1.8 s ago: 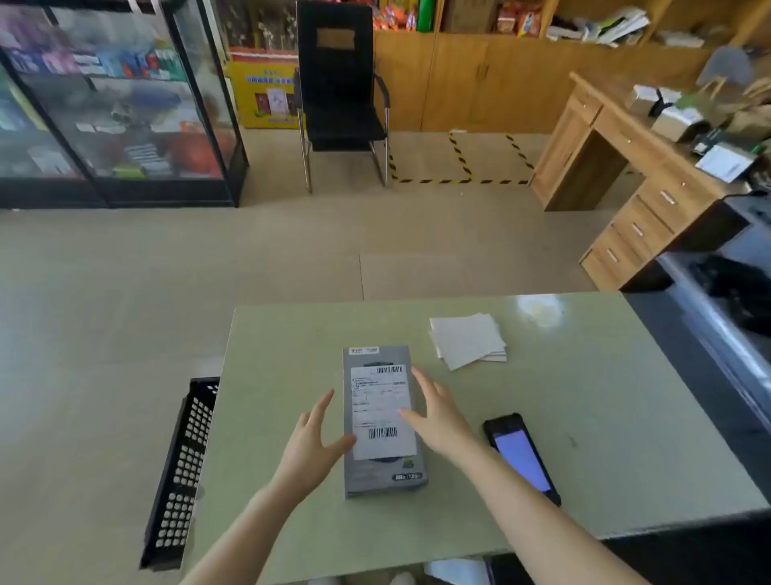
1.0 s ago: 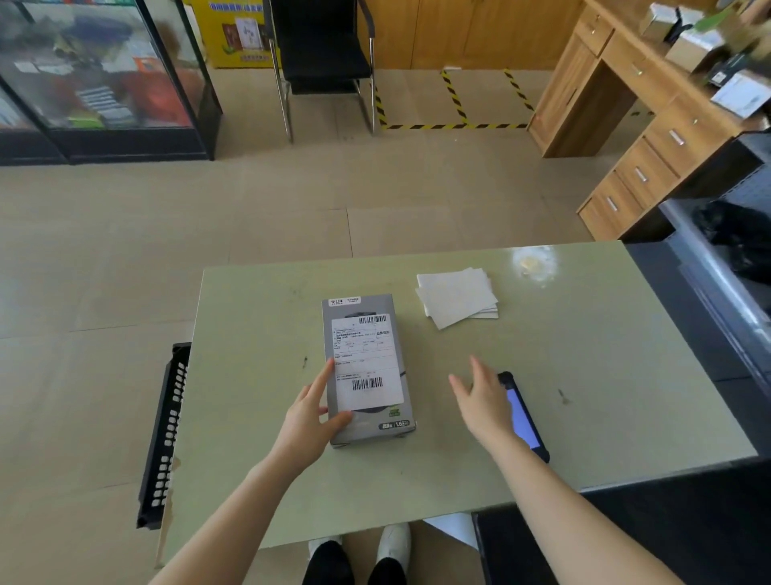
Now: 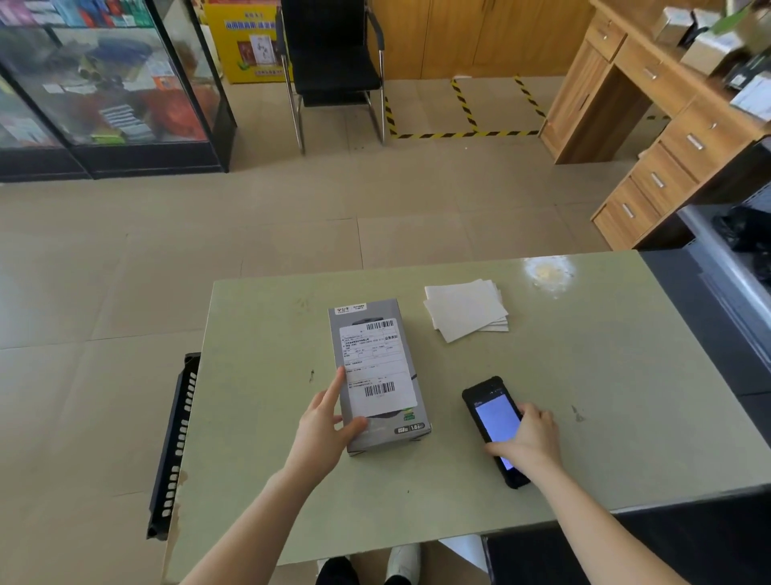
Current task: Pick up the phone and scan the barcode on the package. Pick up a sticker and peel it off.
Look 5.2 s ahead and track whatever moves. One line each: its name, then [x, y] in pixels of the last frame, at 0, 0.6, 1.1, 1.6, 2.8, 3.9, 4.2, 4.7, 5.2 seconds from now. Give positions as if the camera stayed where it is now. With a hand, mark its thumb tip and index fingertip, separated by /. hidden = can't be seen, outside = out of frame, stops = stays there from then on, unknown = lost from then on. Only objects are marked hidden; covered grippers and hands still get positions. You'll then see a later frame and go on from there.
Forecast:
gray package box: [378, 375] [378, 374] [366, 375] [370, 373] [351, 347] [372, 353] [373, 352] [373, 358] [361, 380]
black phone: [500, 431] [459, 428] [469, 425] [453, 434] [453, 429] [497, 422] stops
left hand: [364, 418]/[341, 365] [362, 428]/[355, 349] [368, 432]/[351, 382] [329, 384]/[339, 326] [301, 358]/[311, 300] [329, 338]/[336, 297] [329, 336]/[337, 295] [339, 336]/[342, 304] [346, 393]/[335, 345]
right hand: [488, 450]/[518, 415] [447, 455]/[471, 405] [457, 452]/[484, 395] [442, 463]/[466, 402] [440, 460]/[463, 391] [482, 436]/[511, 419] [473, 426]/[507, 406] [396, 372]/[414, 341] [376, 409]/[401, 375]

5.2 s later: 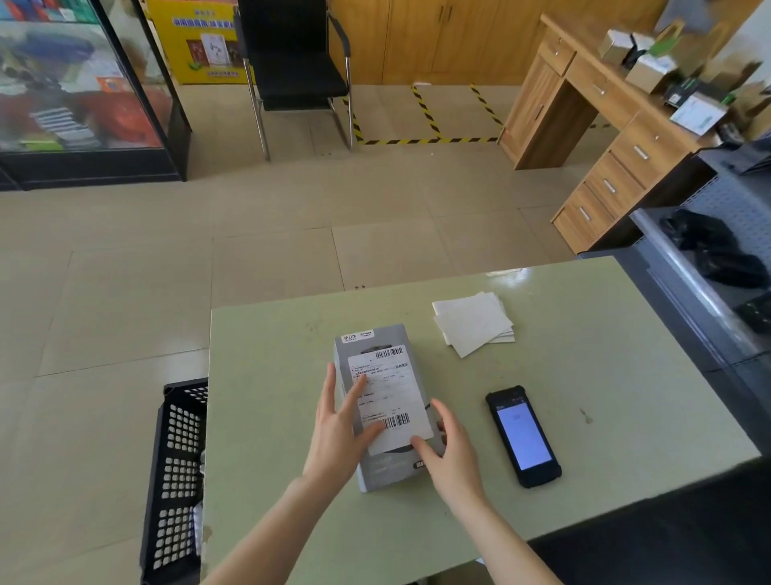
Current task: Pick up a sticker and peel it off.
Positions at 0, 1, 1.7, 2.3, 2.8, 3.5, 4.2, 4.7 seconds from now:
white sticker with red stamp: [472, 323] [472, 323] [466, 315] [494, 315] [508, 331] [520, 350] [546, 359] [515, 342]
white sticker with red stamp: hidden hidden [495, 301] [459, 323] [445, 337] [448, 340] [477, 351] [476, 349]
left hand: [381, 423]/[364, 373] [422, 331]/[417, 305] [451, 325]/[442, 301] [448, 317]/[434, 295] [471, 344]/[473, 312] [476, 347]/[476, 312] [487, 338]/[487, 304] [455, 336]/[456, 318]
right hand: [413, 436]/[432, 398] [450, 348]/[464, 333] [466, 324]/[475, 327] [514, 308]/[517, 310] [541, 318]/[542, 316] [557, 344]/[558, 348] [583, 354]/[586, 353] [558, 333]/[559, 331]

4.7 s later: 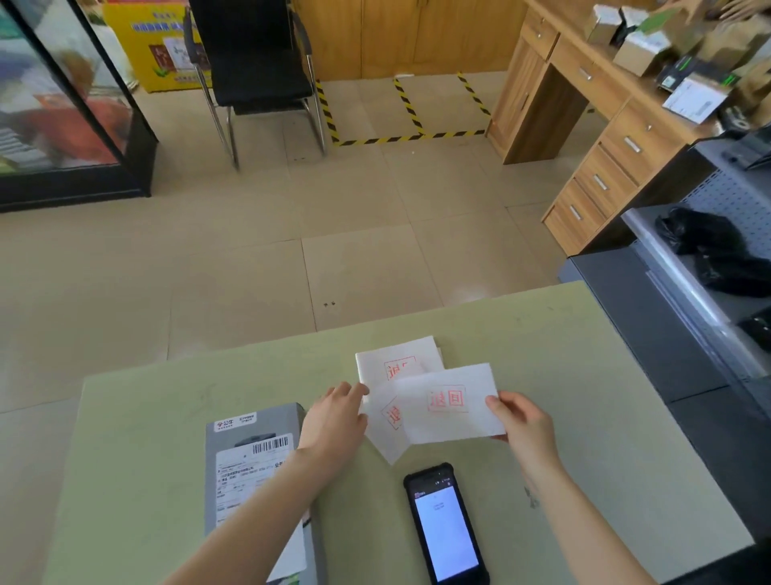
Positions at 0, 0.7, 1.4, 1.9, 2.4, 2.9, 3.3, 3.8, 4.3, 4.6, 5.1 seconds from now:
white sticker with red stamp: [448, 403] [405, 409] [410, 367] [274, 382] [101, 500] [96, 519] [146, 498] [193, 505] [229, 496] [235, 508] [229, 503]
white sticker with red stamp: [390, 421] [387, 424] [403, 375] stops
left hand: [360, 409]/[367, 383] [359, 427]/[348, 393] [364, 377]/[357, 345] [265, 428]/[265, 394] [59, 580]/[53, 533] outside/[29, 557] [112, 580]/[89, 533] [155, 578]/[154, 515] [177, 578]/[167, 548] outside/[151, 564] [167, 582]/[145, 557]
right hand: [489, 401]/[490, 400] [441, 390]/[440, 392] [445, 361]/[442, 364] [279, 402]/[270, 397] [55, 555]/[74, 542] outside/[49, 552] [115, 538]/[94, 546] [157, 529]/[130, 555] [193, 533]/[190, 530] [193, 547]/[181, 562] [188, 547]/[176, 570]

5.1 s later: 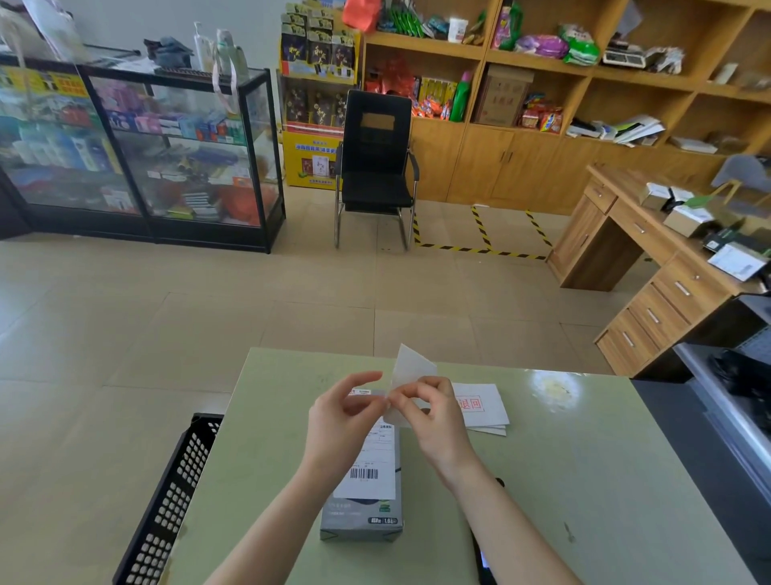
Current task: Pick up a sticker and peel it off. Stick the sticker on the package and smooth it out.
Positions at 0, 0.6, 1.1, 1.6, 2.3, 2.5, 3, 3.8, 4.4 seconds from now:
gray package box: [364, 468] [364, 468] [364, 468] [364, 468] [364, 468] [364, 468] [364, 468] [355, 448] [385, 453]
white sticker with red stamp: [408, 382] [385, 406] [381, 423] [371, 420] [346, 408] [326, 396] [316, 401] [292, 392] [314, 390]
translucent sticker backing paper: hidden [403, 414] [407, 431] [430, 416] [450, 426] [458, 446] [443, 440] [409, 428] [409, 428]
left hand: [385, 399]/[387, 377] [350, 408]/[367, 394] [344, 417]/[381, 393] [322, 417]/[357, 389] [299, 399]/[336, 371] [294, 395]/[331, 368] [278, 395]/[316, 367] [258, 380]/[297, 357] [280, 376]/[321, 353]
right hand: [390, 393]/[386, 399] [414, 400]/[413, 404] [424, 407]/[428, 414] [465, 414]/[467, 422] [500, 431]/[499, 442] [481, 444]/[481, 455] [396, 442]/[405, 418] [334, 455]/[380, 409] [394, 451]/[410, 413]

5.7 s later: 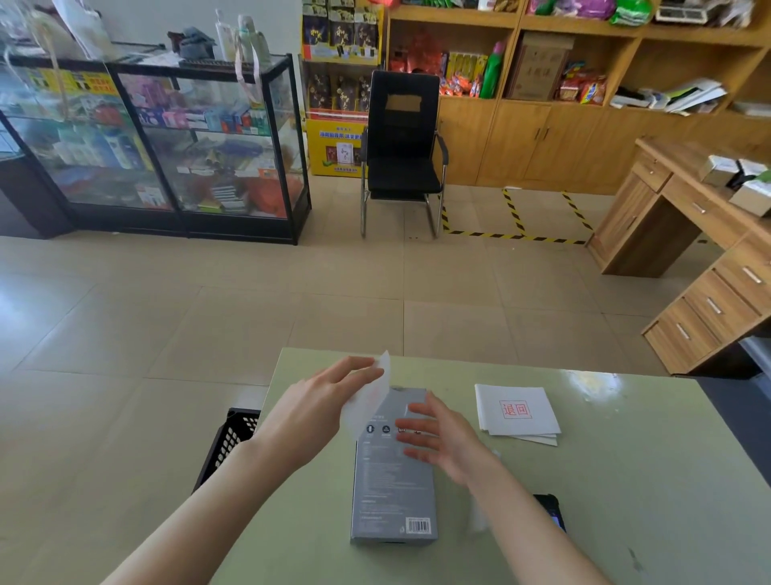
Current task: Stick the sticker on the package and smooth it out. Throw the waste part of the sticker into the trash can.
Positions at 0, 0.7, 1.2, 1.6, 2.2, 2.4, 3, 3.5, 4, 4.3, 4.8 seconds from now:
white sticker with red stamp: [367, 396] [400, 402] [399, 433] [398, 442] [395, 450] [395, 450] [395, 464] stops
translucent sticker backing paper: [481, 507] [481, 507] [481, 507] [481, 507] [481, 507] [481, 507] [481, 507] [481, 507] [481, 507] [521, 484] [490, 441]
left hand: [325, 397]/[379, 364] [370, 423]/[376, 385] [364, 442]/[369, 415] [367, 449]/[376, 422] [369, 456]/[373, 426] [378, 454]/[380, 414] [393, 461]/[379, 411] [391, 547]/[378, 498] [401, 511]/[393, 478] [428, 482]/[430, 453] [442, 466]/[435, 413]
right hand: [423, 394]/[406, 412] [422, 413]/[420, 388] [421, 444]/[422, 411] [419, 452]/[416, 414] [414, 456]/[424, 418] [412, 440]/[417, 408] [403, 466]/[409, 424] [409, 550]/[411, 505] [465, 497]/[467, 473] [484, 504]/[489, 484] [449, 451]/[440, 433]

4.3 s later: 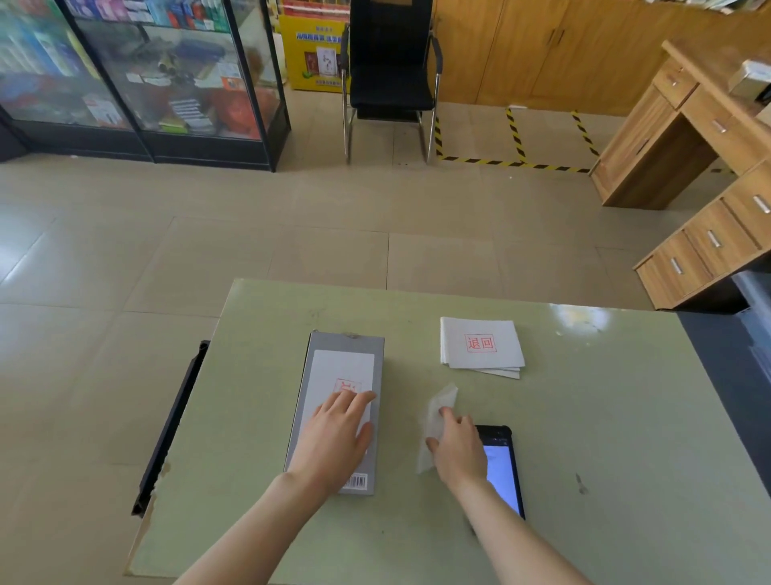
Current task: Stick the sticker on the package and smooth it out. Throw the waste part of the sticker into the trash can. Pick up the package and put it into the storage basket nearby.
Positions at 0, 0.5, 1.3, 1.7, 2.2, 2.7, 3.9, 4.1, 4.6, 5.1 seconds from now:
gray package box: [336, 411] [336, 411] [336, 411] [336, 411] [336, 411] [336, 411] [344, 408] [363, 388] [522, 420] hidden
white sticker with red stamp: [337, 396] [337, 396] [337, 396] [337, 396] [337, 396] [337, 396] [343, 397] [361, 377] [529, 413] hidden
translucent sticker backing paper: [436, 426] [377, 376] [29, 402] [6, 418] [121, 414] [137, 423] hidden hidden hidden hidden
left hand: [368, 415]/[375, 387] [377, 401]/[373, 346] [39, 383]/[31, 394] [16, 416]/outside [54, 412]/[57, 401] [72, 423]/[75, 412] [318, 454]/[299, 390] [332, 438]/[316, 368] [456, 483]/[461, 369] unknown
right hand: [433, 435]/[441, 415] [389, 385]/[379, 367] [71, 391]/[54, 391] [29, 407]/[28, 393] [129, 403]/[140, 392] [144, 396]/[150, 393] [344, 446]/[379, 385] [359, 433]/[406, 368] [506, 510]/[637, 462] unknown

